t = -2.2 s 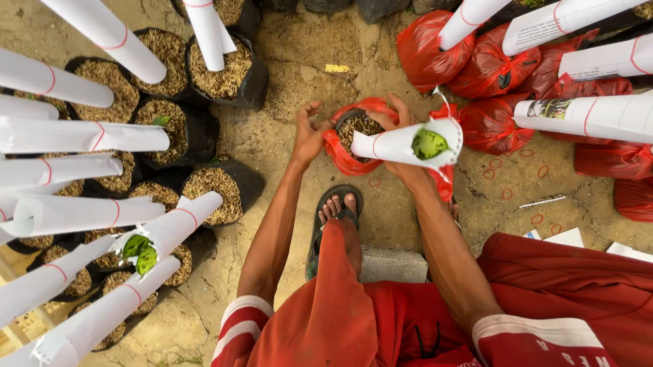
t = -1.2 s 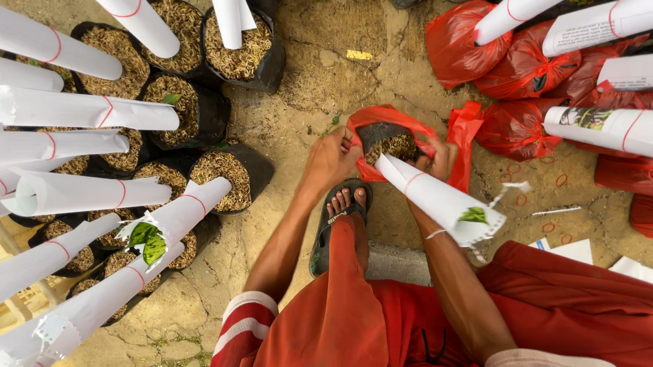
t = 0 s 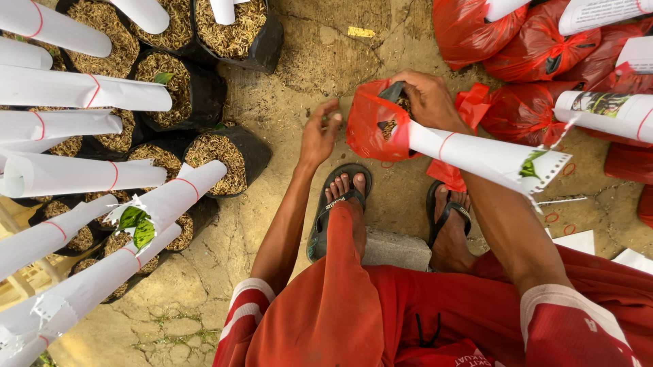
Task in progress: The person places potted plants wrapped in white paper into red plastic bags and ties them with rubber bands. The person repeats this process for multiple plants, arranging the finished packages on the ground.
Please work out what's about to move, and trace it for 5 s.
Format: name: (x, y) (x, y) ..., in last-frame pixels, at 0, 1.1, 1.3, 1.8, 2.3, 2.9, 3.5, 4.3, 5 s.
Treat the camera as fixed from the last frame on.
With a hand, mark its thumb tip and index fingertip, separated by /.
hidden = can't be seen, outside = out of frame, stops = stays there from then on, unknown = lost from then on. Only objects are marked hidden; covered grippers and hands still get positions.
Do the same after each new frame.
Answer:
potted plant wrapped in white paper: (439, 145) (455, 167) (447, 172) (428, 175) (415, 136) (404, 100) (398, 99) (402, 130) (394, 155)
red plastic bag: (373, 124) (391, 147) (386, 142) (373, 142) (372, 129) (369, 127) (368, 128) (379, 115) (386, 98)
left hand: (337, 116)/(337, 101) (383, 106)/(385, 105) (377, 93)/(377, 96) (378, 93)/(376, 94) (354, 84)/(355, 84) (341, 100)/(357, 103) (355, 94)/(353, 94) (389, 85)/(396, 79) (383, 113)/(391, 69)
right hand: (403, 86)/(392, 86) (428, 103)/(413, 103) (419, 111)/(402, 110) (398, 109)/(390, 108) (397, 114)/(406, 100) (444, 87)/(444, 72) (424, 108)/(424, 92) (408, 93)/(409, 93) (399, 117)/(389, 117)

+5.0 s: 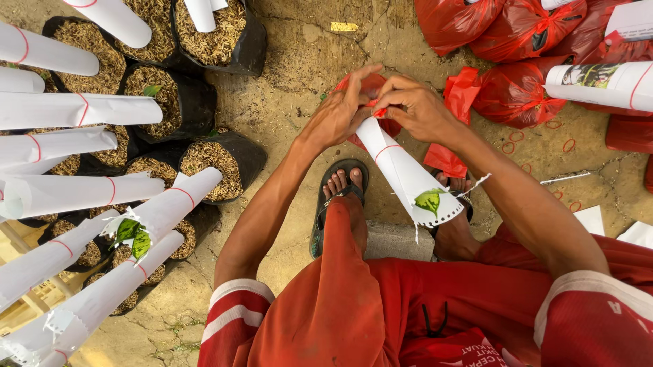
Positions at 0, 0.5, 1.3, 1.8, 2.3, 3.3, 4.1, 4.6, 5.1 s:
potted plant wrapped in white paper: (384, 151) (384, 175) (396, 145) (407, 131) (411, 138) (397, 120) (399, 128) (395, 133) (394, 133)
red plastic bag: (371, 94) (360, 100) (373, 142) (382, 134) (378, 133) (367, 128) stops
left hand: (370, 108)/(373, 63) (377, 145)/(368, 101) (381, 122)/(372, 104) (396, 122)/(401, 114) (386, 115)/(386, 107) (380, 87)/(375, 86) (377, 100)/(362, 63) (374, 102)/(362, 78) (374, 107)/(373, 92)
right hand: (386, 112)/(376, 112) (371, 133)/(368, 132) (390, 112)/(388, 108) (415, 91)/(406, 95) (405, 105)/(412, 96) (388, 88)/(387, 88) (379, 100)/(381, 94) (388, 94)/(386, 93) (383, 90)/(385, 100)

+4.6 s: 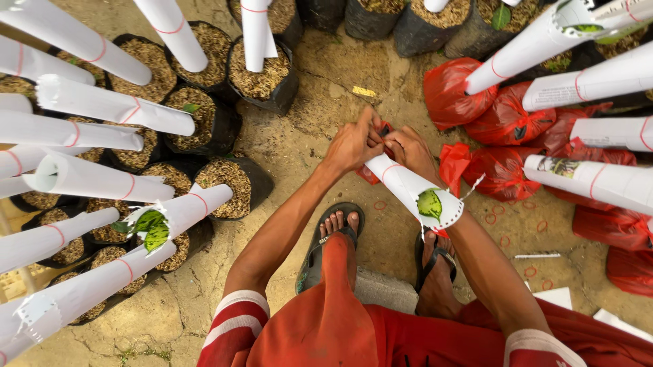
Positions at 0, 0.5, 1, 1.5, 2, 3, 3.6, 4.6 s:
potted plant wrapped in white paper: (394, 176) (391, 178) (401, 170) (403, 168) (404, 175) (402, 169) (421, 69) (458, 66)
red plastic bag: (369, 171) (367, 172) (373, 172) (373, 166) (375, 169) (380, 164) (409, 109) (420, 95)
red plastic bag: (452, 168) (452, 168) (452, 168) (452, 168) (452, 168) (452, 168) (452, 168) (442, 151)
left hand: (381, 147)/(374, 125) (381, 150)/(381, 137) (390, 144)/(391, 137) (387, 143)/(384, 139) (388, 150)/(388, 142) (378, 148)/(375, 143) (408, 135)/(378, 102) (411, 135)/(415, 133)
right hand: (392, 143)/(390, 142) (387, 140)/(388, 148) (400, 135)/(396, 143) (397, 132)/(395, 140) (395, 140)/(396, 145) (403, 150)/(408, 146) (427, 114)/(437, 82) (457, 156)/(447, 151)

